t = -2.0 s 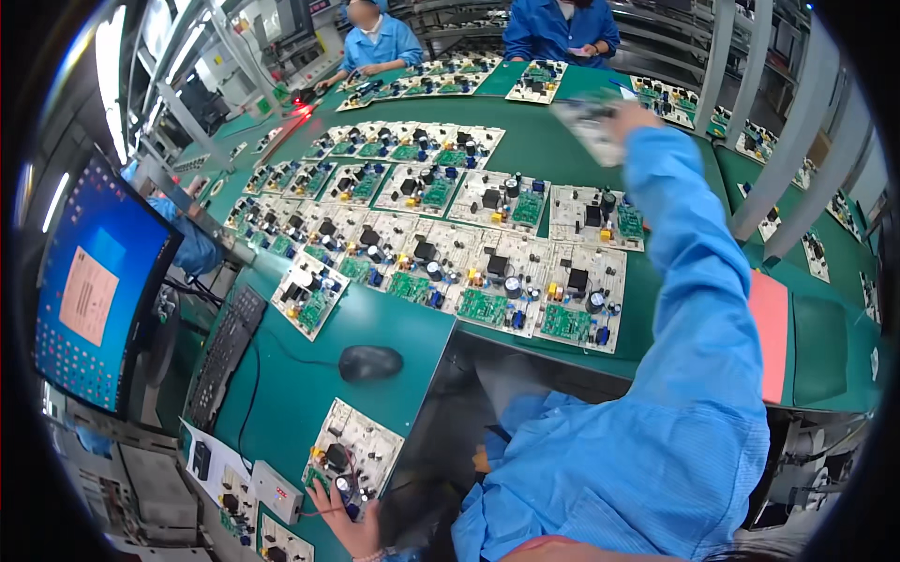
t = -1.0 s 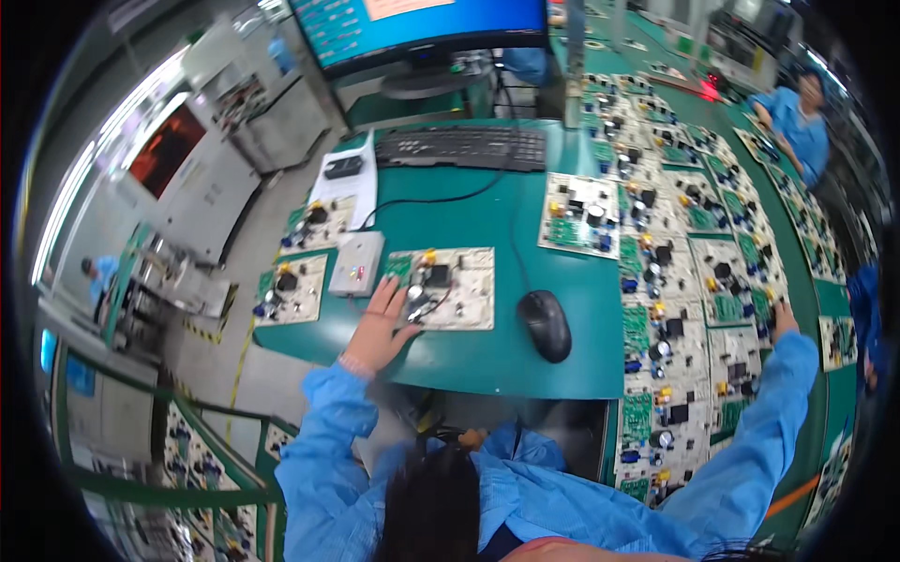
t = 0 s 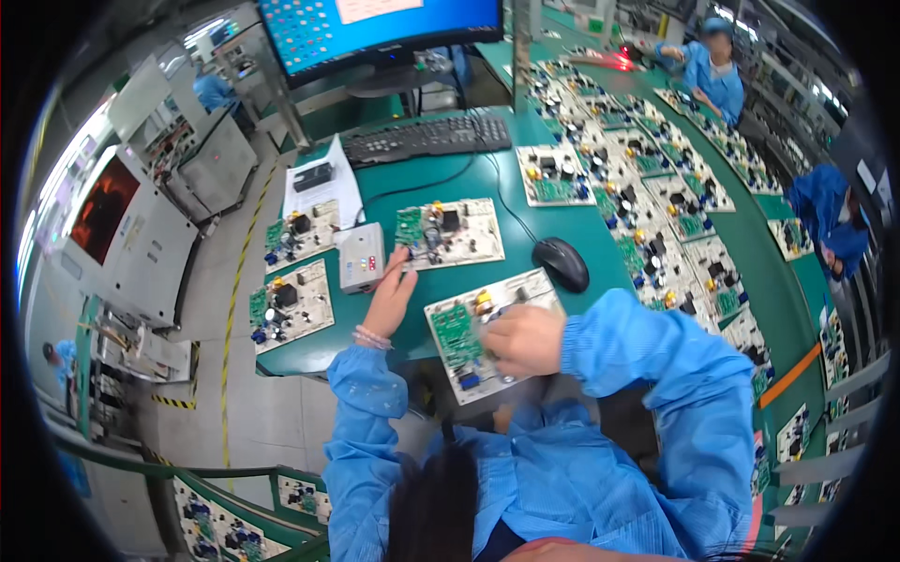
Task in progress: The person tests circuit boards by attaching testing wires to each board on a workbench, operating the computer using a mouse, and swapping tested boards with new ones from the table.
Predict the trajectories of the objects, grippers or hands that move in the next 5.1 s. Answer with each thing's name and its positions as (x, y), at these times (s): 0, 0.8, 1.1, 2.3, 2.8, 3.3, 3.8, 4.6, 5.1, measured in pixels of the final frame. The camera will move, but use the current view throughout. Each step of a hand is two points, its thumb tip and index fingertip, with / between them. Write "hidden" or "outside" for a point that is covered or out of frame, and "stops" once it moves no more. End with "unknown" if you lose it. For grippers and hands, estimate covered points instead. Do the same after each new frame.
cream circuit board with green module: (492, 334) (453, 304) stops
left hand: (412, 274)/(406, 251) (428, 301)/(418, 271) (424, 304)/(412, 272) (425, 287)/(394, 254) (428, 289)/(410, 261) (430, 313)/(415, 282) (430, 313)/(419, 284) unknown
right hand: (500, 365)/(488, 340) (483, 278)/(482, 261) (461, 234)/(461, 210) (454, 230)/(454, 220) stops

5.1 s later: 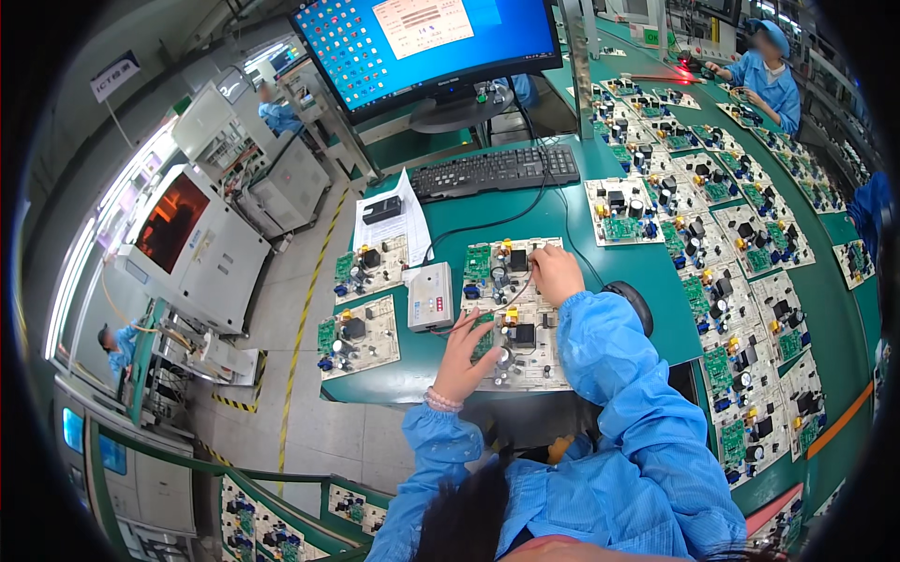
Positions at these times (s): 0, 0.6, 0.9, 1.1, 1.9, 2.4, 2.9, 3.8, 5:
cream circuit board with green module: (510, 271) (510, 271) (510, 271) (510, 271) (510, 271) (510, 271) (510, 271) (510, 271) (645, 198)
red and black test wire: (504, 308) (504, 309) (506, 339) (508, 357) (495, 302) stops
left hand: (499, 353)/(491, 325) (501, 357)/(492, 328) (496, 352)/(489, 323) (501, 353)/(494, 324) (503, 356)/(493, 326) (502, 352)/(493, 324) (503, 353)/(493, 326) (504, 351)/(492, 324) (481, 376)/(479, 336)

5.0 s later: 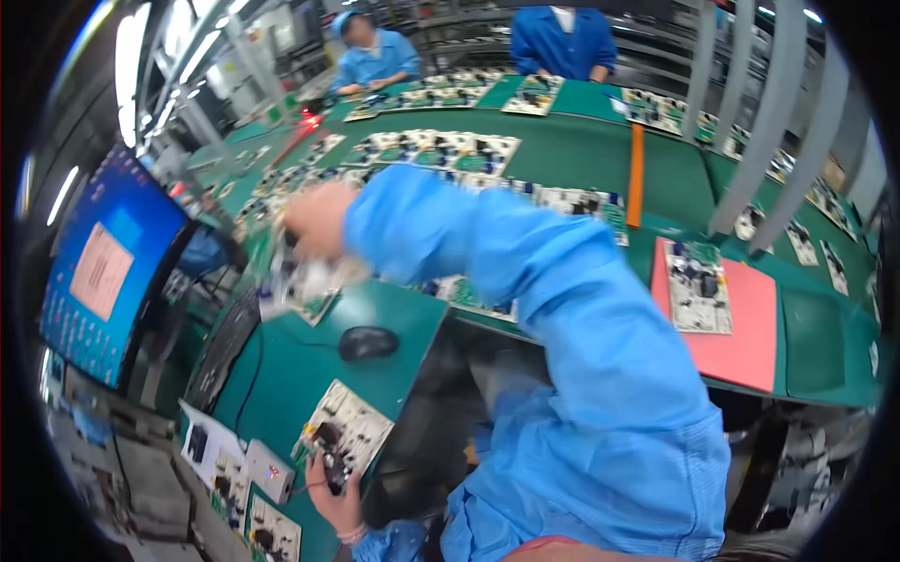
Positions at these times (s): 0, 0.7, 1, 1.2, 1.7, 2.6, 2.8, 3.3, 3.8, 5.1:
cream circuit board with green module: (292, 264) (701, 199) stops
cream circuit board with green module: (492, 155) (492, 155) (492, 155) (492, 155) (520, 151) (549, 152) (563, 146) (370, 327) (339, 437) (314, 439)
left hand: (355, 476)/(320, 455) (324, 458)/(292, 443) (302, 444)/(279, 427) (306, 434)/(283, 418) (313, 418)/(285, 407) (319, 426)/(279, 413) (337, 428)/(291, 416) (331, 424)/(289, 419) (309, 434)/(291, 425) (338, 437)/(313, 422)
right hand: (312, 248)/(311, 224) (697, 179)/(702, 180) (574, 142)/(558, 123) (524, 156)/(499, 147) (554, 168)/(531, 147) (557, 175)/(561, 142) (561, 161)/(581, 140) (446, 336)/(384, 293) (389, 455)/(340, 421) (377, 352)/(355, 330)

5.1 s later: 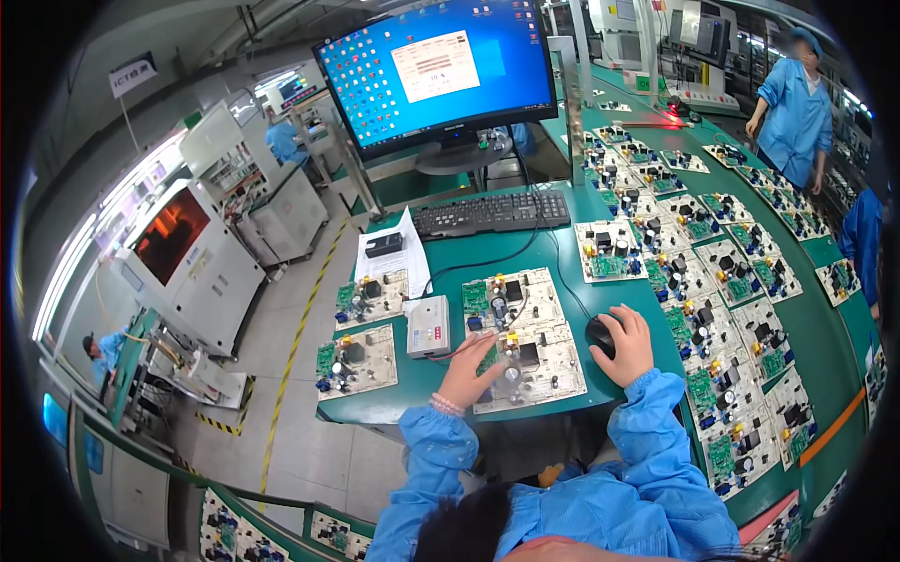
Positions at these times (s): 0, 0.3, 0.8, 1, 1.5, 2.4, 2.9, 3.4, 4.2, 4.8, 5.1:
red and black test wire: (499, 329) (499, 331) (499, 332) (501, 331) (499, 333) (499, 333) (499, 335) (499, 358) (502, 376) stops
right hand: (598, 348)/(604, 318) (538, 320)/(530, 295) (528, 300)/(519, 288) (527, 298)/(521, 289) (527, 301)/(521, 290) (526, 305)/(521, 288) (527, 304)/(522, 293) (551, 317)/(548, 313) (547, 357)/(545, 352) (602, 353)/(594, 326) (602, 352)/(592, 326)

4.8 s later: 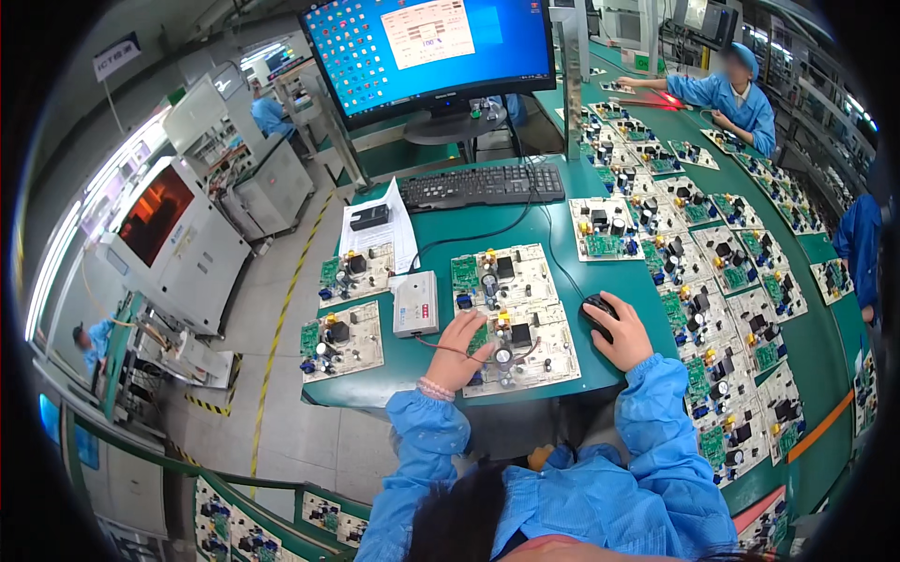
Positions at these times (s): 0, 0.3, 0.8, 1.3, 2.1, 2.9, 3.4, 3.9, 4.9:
cream circuit board with green module: (503, 278) (503, 278) (503, 278) (503, 278) (503, 278) (822, 293) (818, 465) (860, 393) (860, 393)
cream circuit board with green module: (782, 292) (782, 292) (782, 292) (782, 292) (782, 292) (782, 292) (782, 292) (826, 289) (820, 285)
right hand: (596, 336)/(589, 308) (596, 335)/(588, 308) (597, 335)/(589, 308) (599, 335)/(591, 308) (586, 325)/(578, 291) (791, 274)/(796, 261) unknown

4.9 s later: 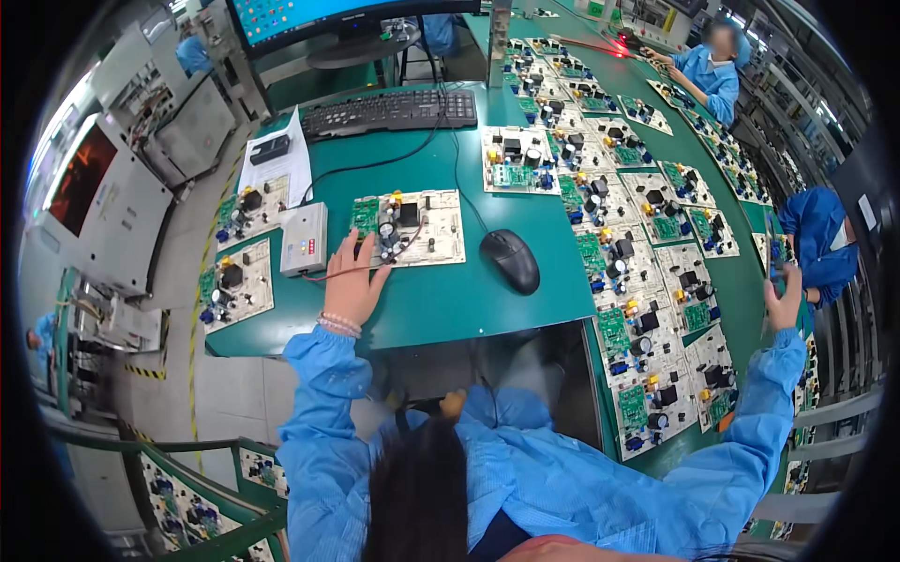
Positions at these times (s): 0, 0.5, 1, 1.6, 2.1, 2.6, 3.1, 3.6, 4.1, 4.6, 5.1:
cream circuit board with green module: (773, 257) (435, 339) (413, 309) (410, 285) (397, 285) stops
red and black test wire: (380, 264) (380, 264) (380, 264) (380, 264) (386, 231) (366, 230) (374, 232) (383, 233) stops
left hand: (385, 266)/(371, 233) (384, 262)/(379, 240) (371, 267)/(373, 245) (374, 278)/(370, 246) (371, 276)/(370, 245) (359, 268)/(360, 238) (374, 291)/(371, 253) stops
right hand: (767, 286)/(781, 271) (457, 389)/(464, 329) (413, 353)/(418, 303) (394, 317)/(404, 271) (427, 207)/(426, 192) (408, 189)/(411, 183) (418, 206)/(419, 206) (424, 201)/(425, 192) stops

